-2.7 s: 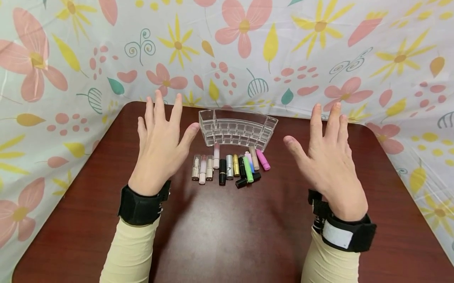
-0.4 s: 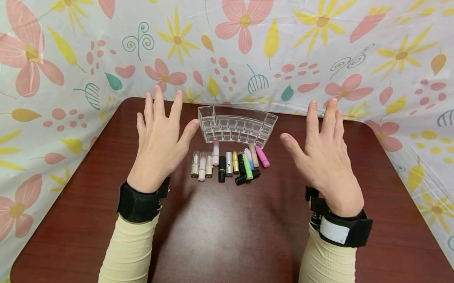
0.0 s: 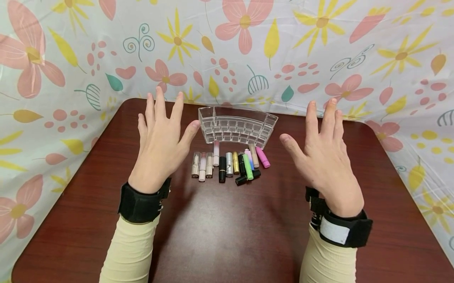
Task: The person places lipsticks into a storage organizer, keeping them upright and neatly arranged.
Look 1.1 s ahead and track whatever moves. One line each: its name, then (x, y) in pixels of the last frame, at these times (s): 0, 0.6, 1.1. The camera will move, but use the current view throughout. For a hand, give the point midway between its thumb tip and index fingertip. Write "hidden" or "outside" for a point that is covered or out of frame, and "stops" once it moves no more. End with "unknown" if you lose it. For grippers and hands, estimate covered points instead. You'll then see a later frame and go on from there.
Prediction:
right hand: (306, 118) (304, 119) (273, 117)

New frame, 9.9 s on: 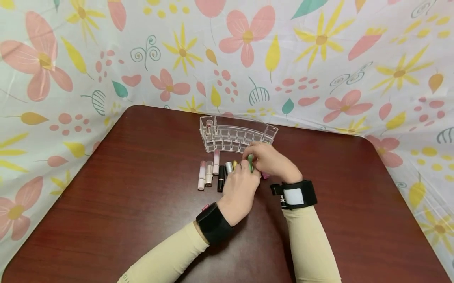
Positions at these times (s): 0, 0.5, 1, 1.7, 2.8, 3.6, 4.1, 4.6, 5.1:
green lipstick tube: (250, 163) (251, 150) (233, 136) (231, 136) (226, 140) (221, 131) (216, 139) (213, 131) (214, 124)
left hand: (258, 176) (250, 153) (234, 137) (232, 136) (226, 141) (226, 141) (223, 149) (207, 156) (200, 158)
right hand: (256, 160) (265, 153) (255, 144) (251, 142) (244, 144) (235, 119) (226, 130) (223, 121) (224, 115)

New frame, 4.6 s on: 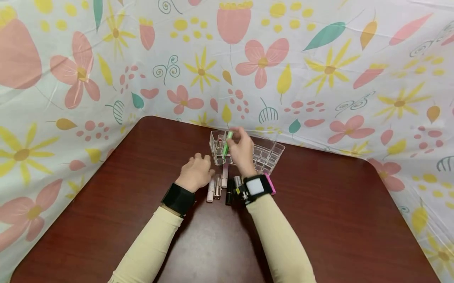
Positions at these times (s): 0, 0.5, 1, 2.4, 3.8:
long black lipstick with gold band: (258, 200) (258, 200) (258, 200) (258, 200) (265, 194)
left hand: (218, 167) (210, 169) (211, 168) (234, 169) (263, 194)
right hand: (235, 135) (236, 129) (232, 137) (256, 184) (274, 197)

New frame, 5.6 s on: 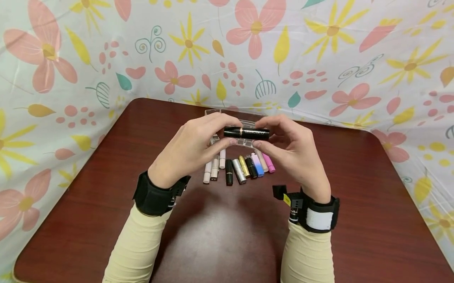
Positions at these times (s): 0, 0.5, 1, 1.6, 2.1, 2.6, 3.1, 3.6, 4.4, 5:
long black lipstick with gold band: (246, 134) (244, 136) (244, 135) (240, 137) (241, 139) (235, 121) (229, 116) (231, 121) stops
left hand: (246, 136) (247, 138) (246, 137) (243, 143) (239, 148) (236, 151) stops
right hand: (262, 137) (257, 141) (255, 138) (252, 132) (257, 134) (245, 114) (235, 109) (236, 116) (239, 122) (244, 119)

